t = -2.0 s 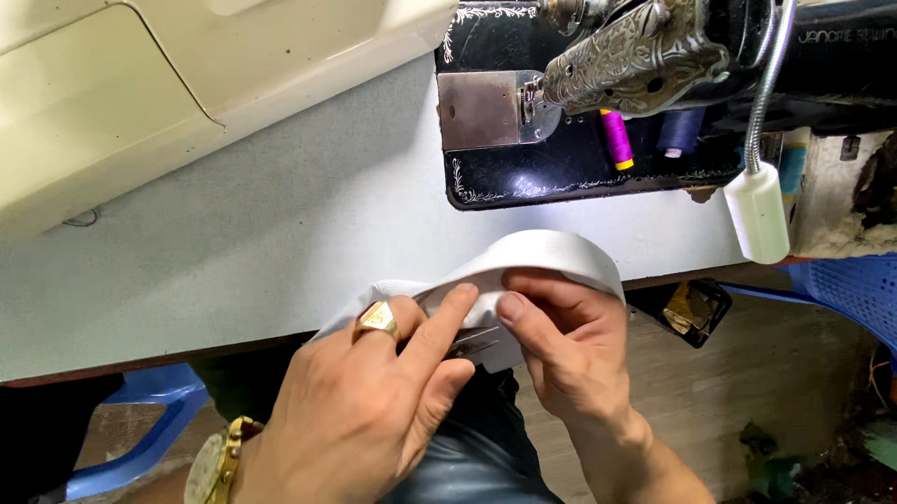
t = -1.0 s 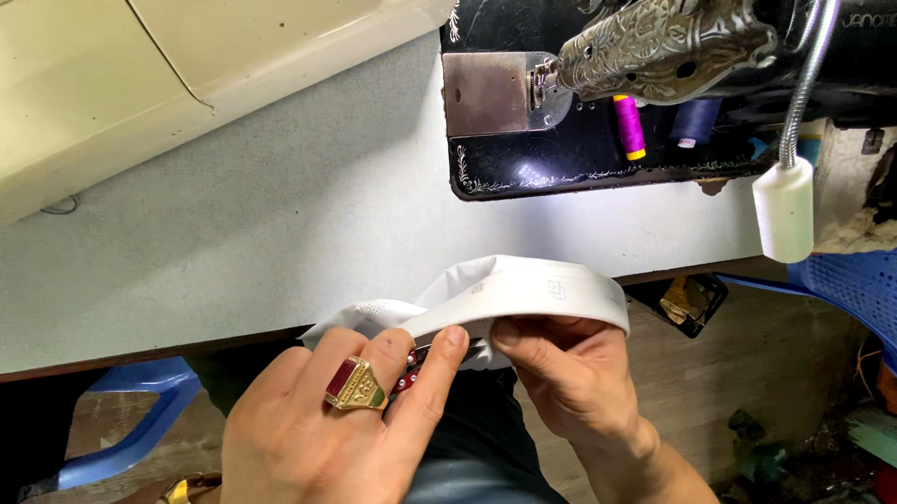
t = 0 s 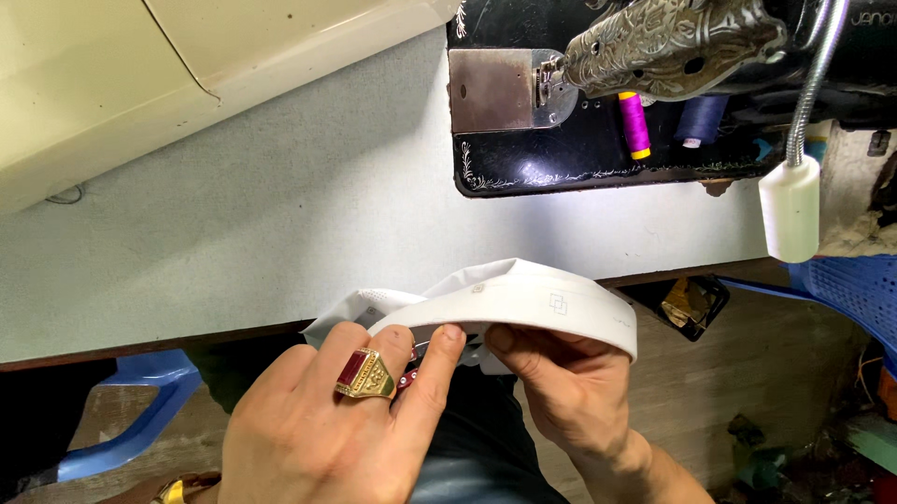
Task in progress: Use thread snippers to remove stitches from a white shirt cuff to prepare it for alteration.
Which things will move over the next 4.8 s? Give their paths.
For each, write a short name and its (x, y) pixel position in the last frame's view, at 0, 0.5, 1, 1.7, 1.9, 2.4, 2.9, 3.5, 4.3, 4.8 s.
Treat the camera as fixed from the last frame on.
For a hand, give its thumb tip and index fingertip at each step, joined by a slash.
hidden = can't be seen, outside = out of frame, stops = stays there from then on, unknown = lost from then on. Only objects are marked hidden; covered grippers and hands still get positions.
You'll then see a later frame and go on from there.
white shirt piece with stiff cuff band: (496, 300) (498, 308) (495, 308) (494, 314) (489, 316) (480, 314) (483, 312) stops
red-handled thread snips: (415, 363) (399, 365) (399, 368) (398, 369) (425, 388) (435, 384) (432, 394) (430, 399) (400, 389) (403, 379)
left hand: (434, 343)/(449, 323) (392, 377)/(457, 339) (410, 374)/(460, 337) (409, 385)/(465, 351) (422, 396)/(451, 365) (434, 401)/(442, 380) (435, 406)/(434, 361) (434, 404)/(432, 365) (450, 388)/(425, 359) (454, 379)/(429, 344)
right hand: (494, 339)/(504, 300) (497, 360)/(502, 312) (498, 361)/(496, 320) (491, 371)/(493, 322) (487, 370)/(489, 330) (480, 366)/(467, 333) (485, 364)/(472, 315) (483, 364)/(472, 315) (481, 357)/(480, 314) (483, 344)/(490, 310)

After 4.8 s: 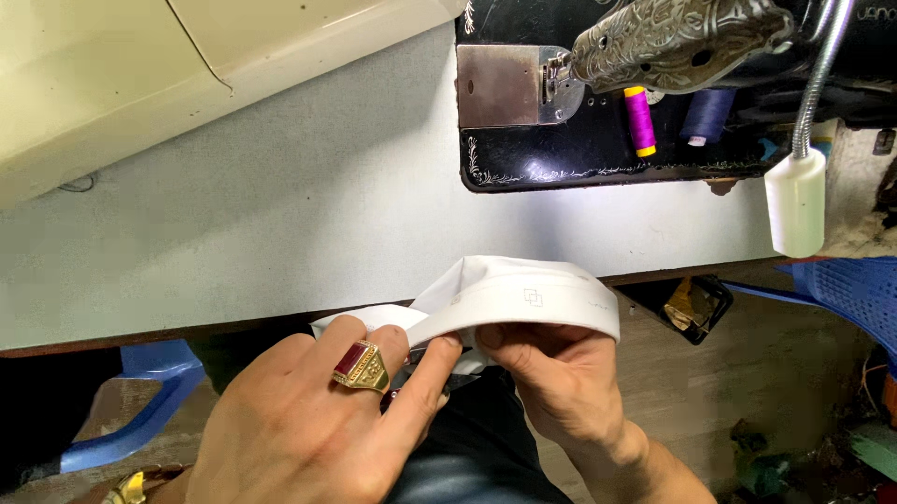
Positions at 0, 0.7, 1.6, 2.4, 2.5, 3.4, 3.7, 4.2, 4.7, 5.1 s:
white shirt piece with stiff cuff band: (491, 301) (490, 297) (489, 302) (483, 305) (483, 305) (478, 309) (480, 303) (488, 307) (472, 305) (465, 299)
red-handled thread snips: (408, 370) (398, 374) (397, 380) (387, 383) (387, 383) (385, 386) (380, 383) (385, 301) (372, 318) (372, 311)
left hand: (459, 371)/(434, 336) (449, 378)/(434, 330) (447, 392)/(437, 339) (436, 390)/(422, 341) (437, 392)/(424, 346) (434, 393)/(423, 346) (425, 392)/(421, 347) (439, 347)/(420, 317) (400, 358)/(386, 371) (394, 354)/(386, 362)
right hand: (487, 339)/(494, 306) (486, 333)/(495, 297) (469, 340)/(469, 316) (471, 342)/(476, 311) (472, 340)/(477, 308) (464, 346)/(468, 317) (473, 336)/(479, 303) (470, 346)/(480, 303) (458, 334)/(481, 337) (452, 335)/(468, 322)

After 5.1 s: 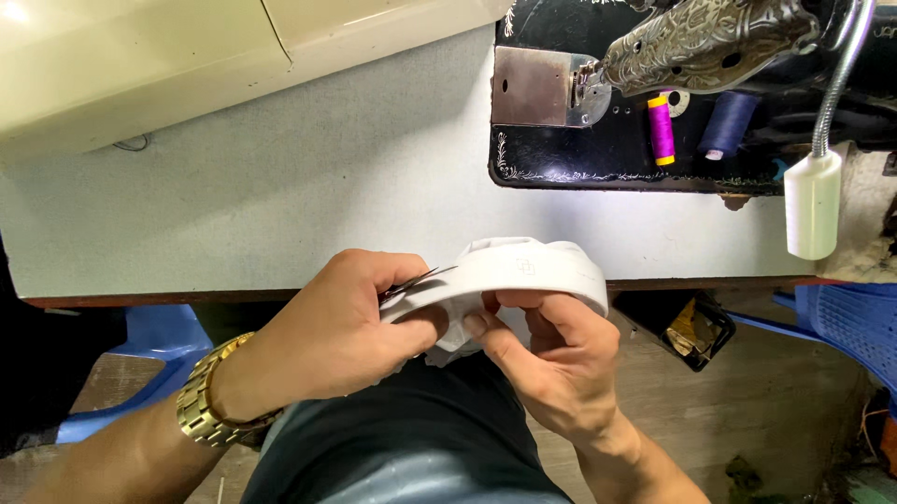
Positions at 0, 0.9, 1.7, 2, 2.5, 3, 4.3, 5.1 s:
white shirt piece with stiff cuff band: (495, 283) (491, 281) (501, 284) (521, 290) (521, 295) (522, 295) (513, 275) (526, 279)
red-handled thread snips: (405, 287) (401, 288) (471, 437) (426, 292) (450, 285) (436, 286) (450, 306) (454, 289)
left hand: (422, 329)/(415, 336) (435, 334)/(414, 338) (505, 450)/(518, 321) (453, 293)/(473, 265) (470, 300)/(454, 301) (449, 299)/(456, 296) (449, 340)/(448, 281) (438, 295)/(449, 281)
right hand: (479, 316)/(496, 305) (484, 320)/(500, 303) (528, 346)/(555, 300) (495, 326)/(495, 290) (477, 332)/(483, 273) (478, 326)/(490, 261) (491, 292)/(500, 265) (467, 302)/(471, 267)

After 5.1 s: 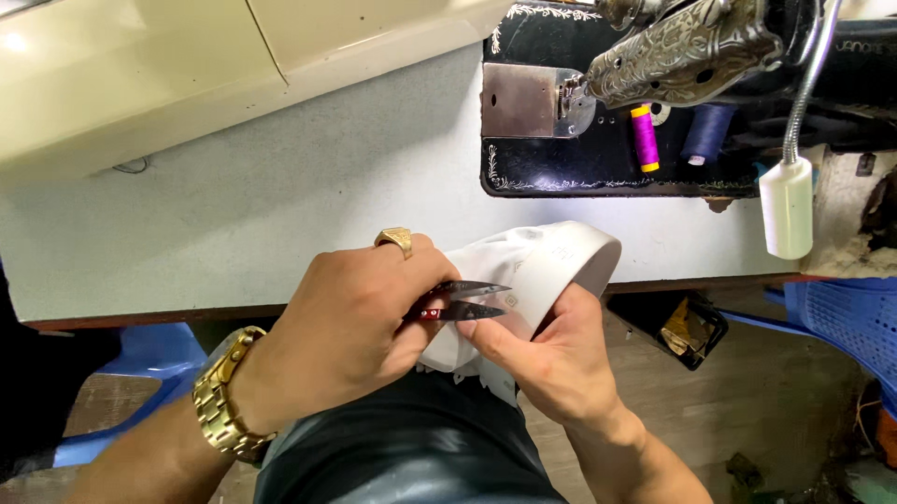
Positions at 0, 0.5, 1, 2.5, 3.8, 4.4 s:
white shirt piece with stiff cuff band: (519, 290) (512, 294) (513, 292) (503, 279) (485, 274) (479, 281)
red-handled thread snips: (448, 301) (440, 292) (445, 285) (457, 313) (431, 296) (420, 298)
left hand: (434, 307)/(444, 294) (422, 302)/(423, 301) (449, 301)/(448, 277) (442, 299)/(427, 296) (416, 311)/(428, 279) (374, 300)/(425, 285)
right hand: (461, 314)/(465, 279) (467, 309)/(473, 273) (470, 309)/(467, 279) (469, 312)/(469, 282) (479, 291)/(478, 270) (480, 290)/(472, 279)

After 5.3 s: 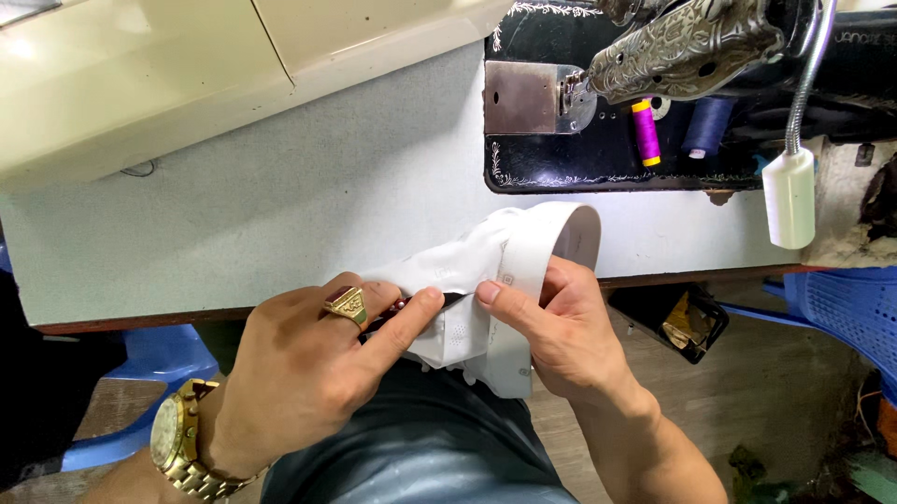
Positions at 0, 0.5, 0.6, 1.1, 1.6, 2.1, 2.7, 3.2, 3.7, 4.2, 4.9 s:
red-handled thread snips: (421, 302) (381, 289) (398, 278) (406, 270) (406, 259) (406, 261) (403, 271) (398, 262) (391, 282) (401, 278) (400, 266)
left hand: (385, 305)/(434, 290) (427, 326)/(405, 257) (428, 298)/(424, 259) (440, 290)/(427, 308) (437, 263)/(413, 281) (417, 275)/(423, 279) (428, 287)/(411, 293) (425, 274)/(410, 277) (425, 294)/(402, 296) (432, 294)/(415, 278) (419, 277)/(394, 281)
right hand: (482, 288)/(474, 279) (466, 305)/(470, 274) (454, 309)/(465, 272) (455, 294)/(464, 260) (454, 316)/(466, 271) (456, 304)/(469, 256) (449, 316)/(463, 266) (454, 310)/(457, 273) (456, 299)/(465, 266) (446, 299)/(462, 257) (451, 308)/(469, 260)

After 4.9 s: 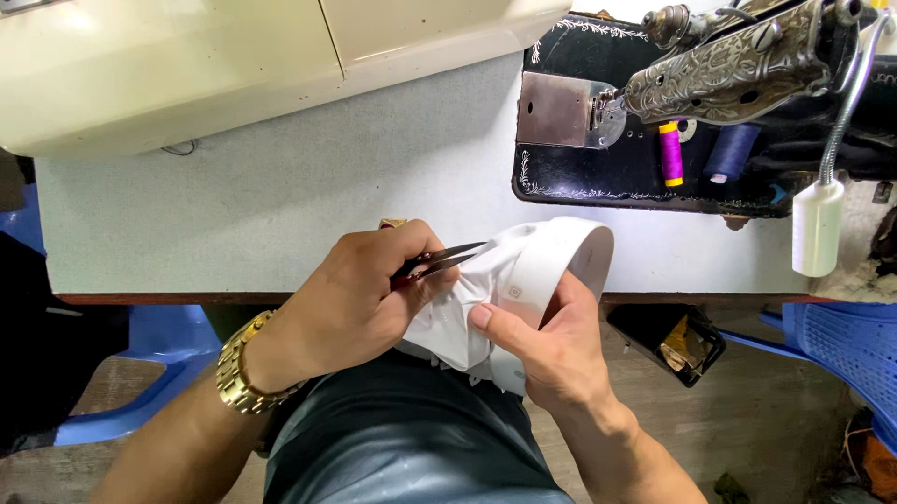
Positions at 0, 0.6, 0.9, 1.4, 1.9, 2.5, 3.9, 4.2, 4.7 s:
white shirt piece with stiff cuff band: (500, 288) (496, 288) (497, 287) (499, 285) (499, 284) (496, 280) (496, 276) (492, 271) (490, 281)
red-handled thread snips: (432, 263) (436, 267) (434, 268) (428, 264) (424, 268) (420, 265) (420, 262) (420, 258) (397, 227)
left hand: (449, 276)/(426, 278) (460, 278)/(433, 294) (459, 281)/(433, 289) (449, 275)/(446, 265) (451, 277)/(433, 279) (445, 271)/(442, 287) (449, 272)/(441, 270) (451, 270)/(447, 269) (426, 231)/(415, 205)
right hand: (475, 310)/(493, 264) (481, 309)/(474, 285) (480, 307)/(478, 279) (477, 305)/(481, 268) (463, 301)/(479, 270) (464, 293)/(488, 253) (480, 283)/(497, 246) (471, 274)/(494, 248) (548, 285)/(563, 257)

